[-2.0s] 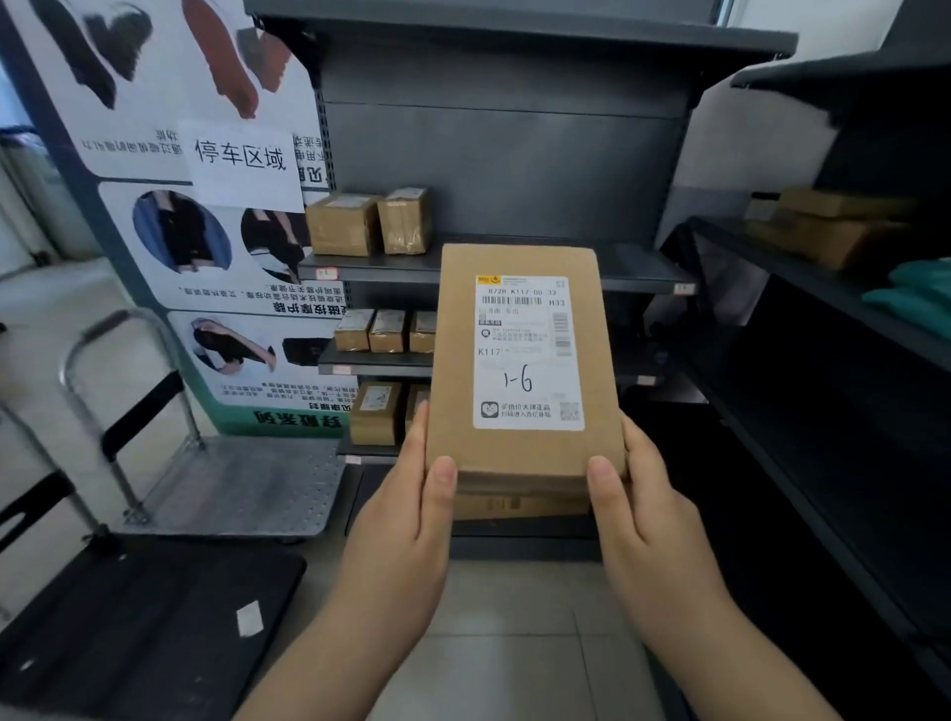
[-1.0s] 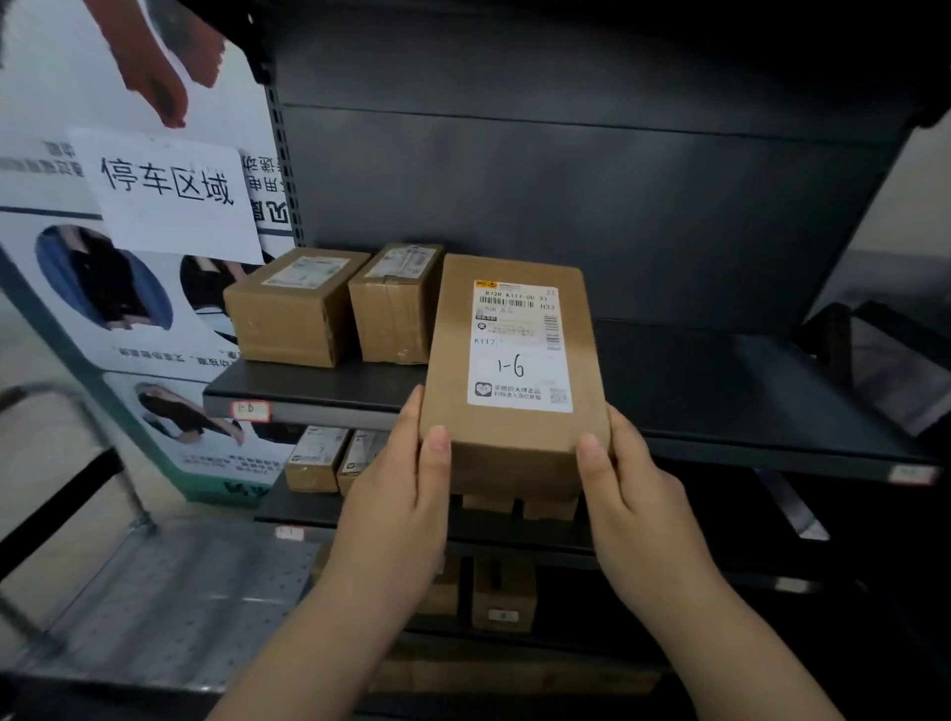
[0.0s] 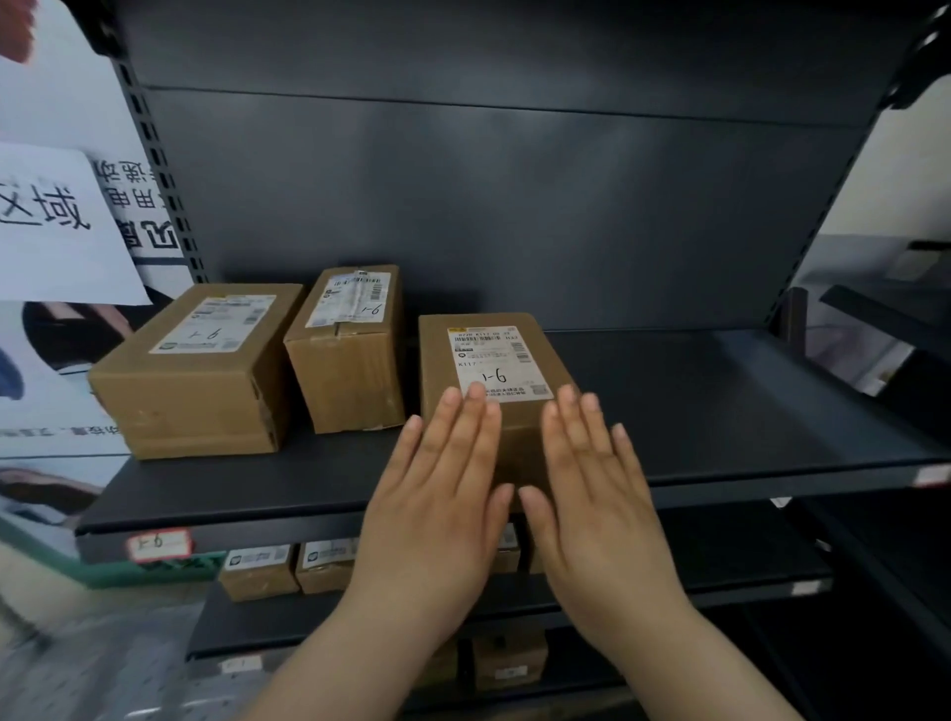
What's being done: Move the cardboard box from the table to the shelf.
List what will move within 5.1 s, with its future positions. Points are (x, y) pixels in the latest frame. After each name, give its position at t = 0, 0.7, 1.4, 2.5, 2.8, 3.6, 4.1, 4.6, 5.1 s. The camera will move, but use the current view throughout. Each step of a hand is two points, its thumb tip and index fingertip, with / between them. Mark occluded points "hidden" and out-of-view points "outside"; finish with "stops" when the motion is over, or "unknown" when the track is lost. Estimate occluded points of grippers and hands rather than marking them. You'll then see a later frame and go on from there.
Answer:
long cardboard box marked 1-6: (495, 387) (483, 337) (477, 358) stops
left hand: (502, 472)/(480, 400) (478, 408)/(465, 355) (495, 456)/(487, 388) unknown
right hand: (529, 472)/(552, 401) (484, 405)/(510, 347) (535, 446)/(577, 384) unknown

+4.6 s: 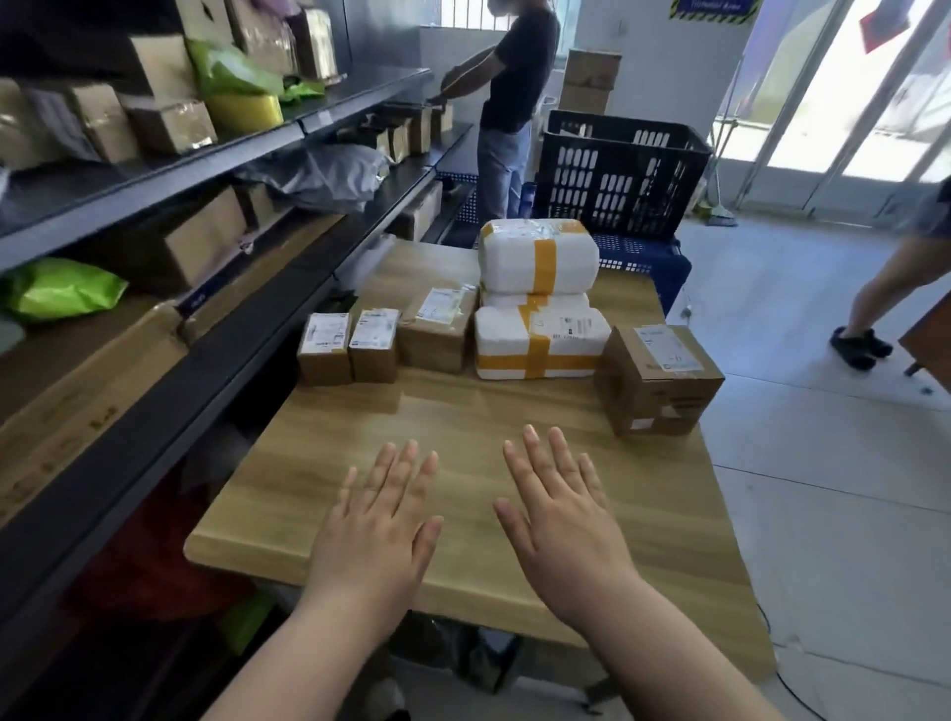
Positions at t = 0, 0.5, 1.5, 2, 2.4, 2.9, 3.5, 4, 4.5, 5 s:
square printed cardboard box: (660, 379) (660, 379) (660, 379) (672, 364) (649, 306) (41, 634) hidden hidden hidden hidden
left hand: (437, 501)/(424, 458) (460, 356)/(471, 320) (664, 378)/(653, 346) (665, 365)/(656, 344) (638, 336)/(611, 297) outside unknown
right hand: (505, 499)/(508, 425) (498, 362)/(528, 341) (691, 361)/(718, 344) (716, 361)/(717, 356) (712, 335)/(719, 305) (217, 678)/(231, 563) unknown

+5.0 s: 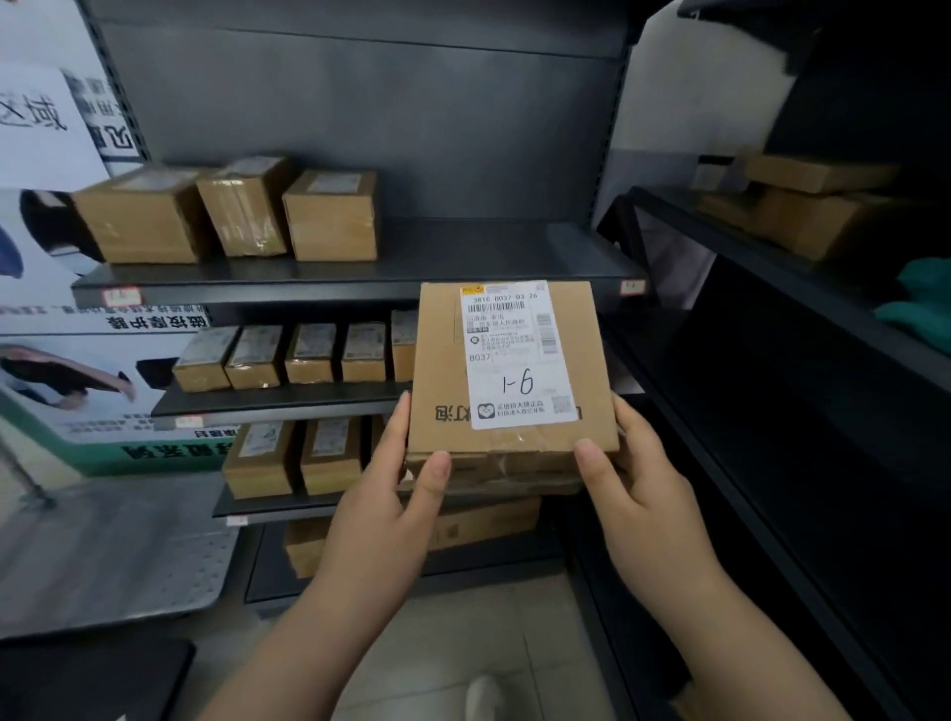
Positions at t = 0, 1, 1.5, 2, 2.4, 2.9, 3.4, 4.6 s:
square printed cardboard box: (511, 384) (445, 210) (438, 191) (436, 193) (435, 192) (424, 199) (424, 199) hidden
left hand: (445, 456)/(412, 375) (407, 193)/(396, 181) (429, 189)/(419, 154) (423, 188)/(417, 159) (421, 186)/(415, 154) (447, 263)/(441, 230) (496, 304)/(497, 275) unknown
right hand: (584, 445)/(591, 385) (480, 204)/(475, 188) (455, 184)/(472, 151) (443, 184)/(452, 157) (444, 184)/(450, 152) (457, 259)/(475, 228) (508, 296)/(536, 269) unknown

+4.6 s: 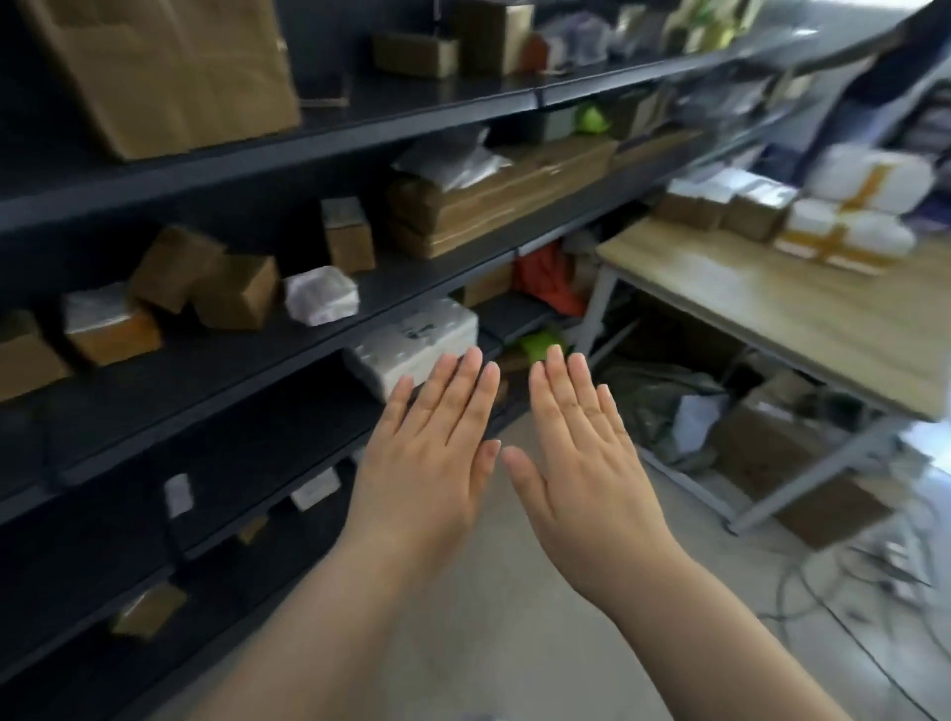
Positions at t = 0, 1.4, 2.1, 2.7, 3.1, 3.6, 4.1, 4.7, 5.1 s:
small cardboard box marked 1-7: (679, 201) (679, 201) (679, 201) (679, 201) (683, 201) (681, 220) (694, 246) (699, 235) (722, 170)
small cardboard box marked 1-6: (710, 201) (710, 201) (710, 201) (710, 201) (719, 201) (719, 221) (736, 250) (740, 243) (776, 172)
left hand: (490, 431)/(477, 364) (769, 221)/(781, 192) (758, 191)/(755, 173) (711, 174)/(711, 159) (698, 198)/(695, 187) (697, 214)/(694, 204) (709, 228)/(702, 219) (712, 216)/(697, 218) (745, 159)/(724, 149)
right hand: (508, 430)/(542, 360) (813, 189)/(841, 185) (814, 173)/(823, 169) (727, 179)/(740, 171) (716, 200)/(714, 187) (722, 219)/(714, 206) (742, 250)/(732, 236) (745, 231)/(749, 232) (784, 164)/(791, 155)

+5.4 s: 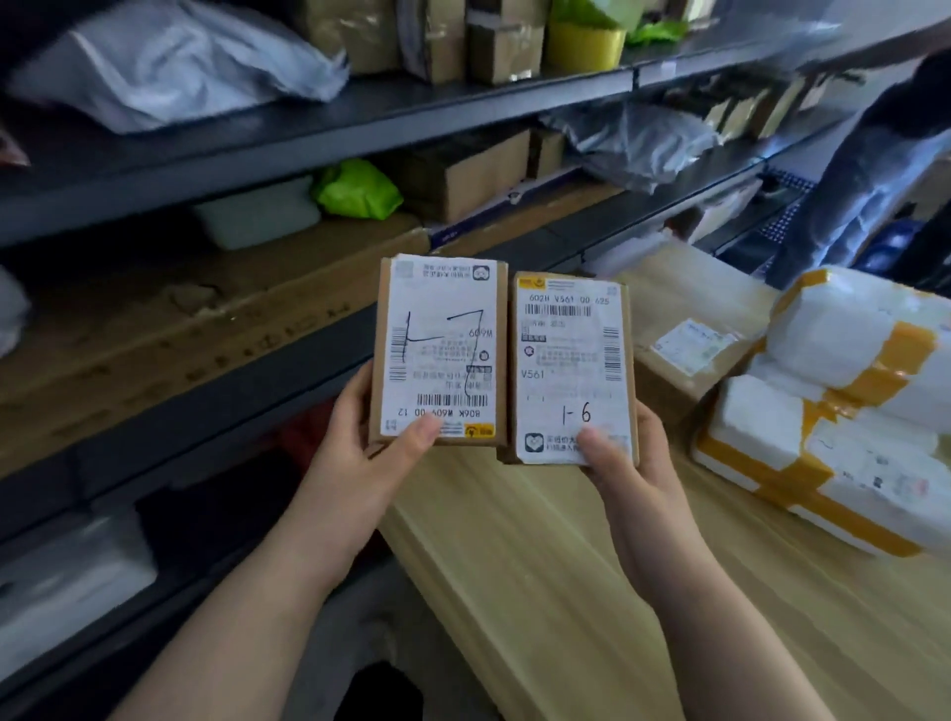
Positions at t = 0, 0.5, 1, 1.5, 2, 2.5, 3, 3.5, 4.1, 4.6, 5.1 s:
small cardboard box marked 1-7: (440, 351) outside hidden hidden hidden hidden hidden hidden hidden hidden hidden
small cardboard box marked 1-6: (572, 369) outside hidden hidden hidden hidden hidden hidden hidden hidden hidden
left hand: (440, 420)/(394, 346) outside unknown
right hand: (582, 443)/(597, 389) outside unknown

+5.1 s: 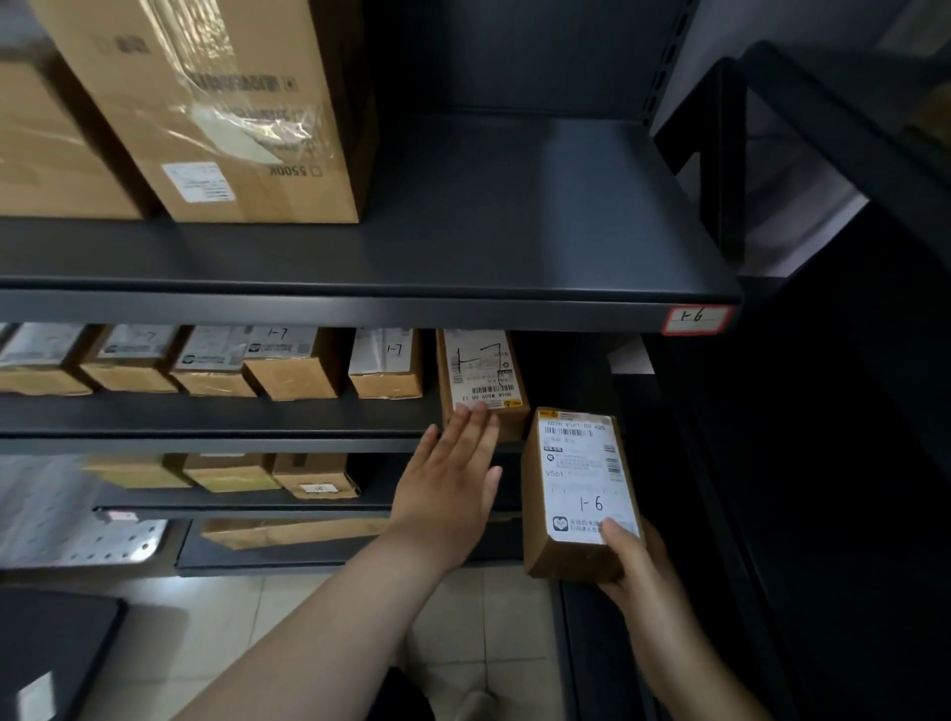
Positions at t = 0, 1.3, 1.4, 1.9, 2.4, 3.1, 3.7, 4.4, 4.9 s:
small cardboard box marked 1-6: (581, 491) (530, 457) (528, 418) (500, 210) (468, 159) (473, 103) (462, 122) (462, 122) hidden
left hand: (500, 460)/(492, 400) (452, 549)/(440, 414) (448, 528)/(419, 368) (492, 267)/(436, 84) (431, 123)/(391, 61) (449, 168)/(459, 99) (479, 248)/(478, 167) (579, 491)/(597, 384) unknown
right hand: (592, 522)/(594, 499) (608, 657)/(563, 461) (632, 644)/(574, 422) (544, 279)/(527, 211) (470, 117)/(476, 105) (473, 166)/(499, 91) (492, 243)/(524, 148) (608, 518)/(686, 431) unknown

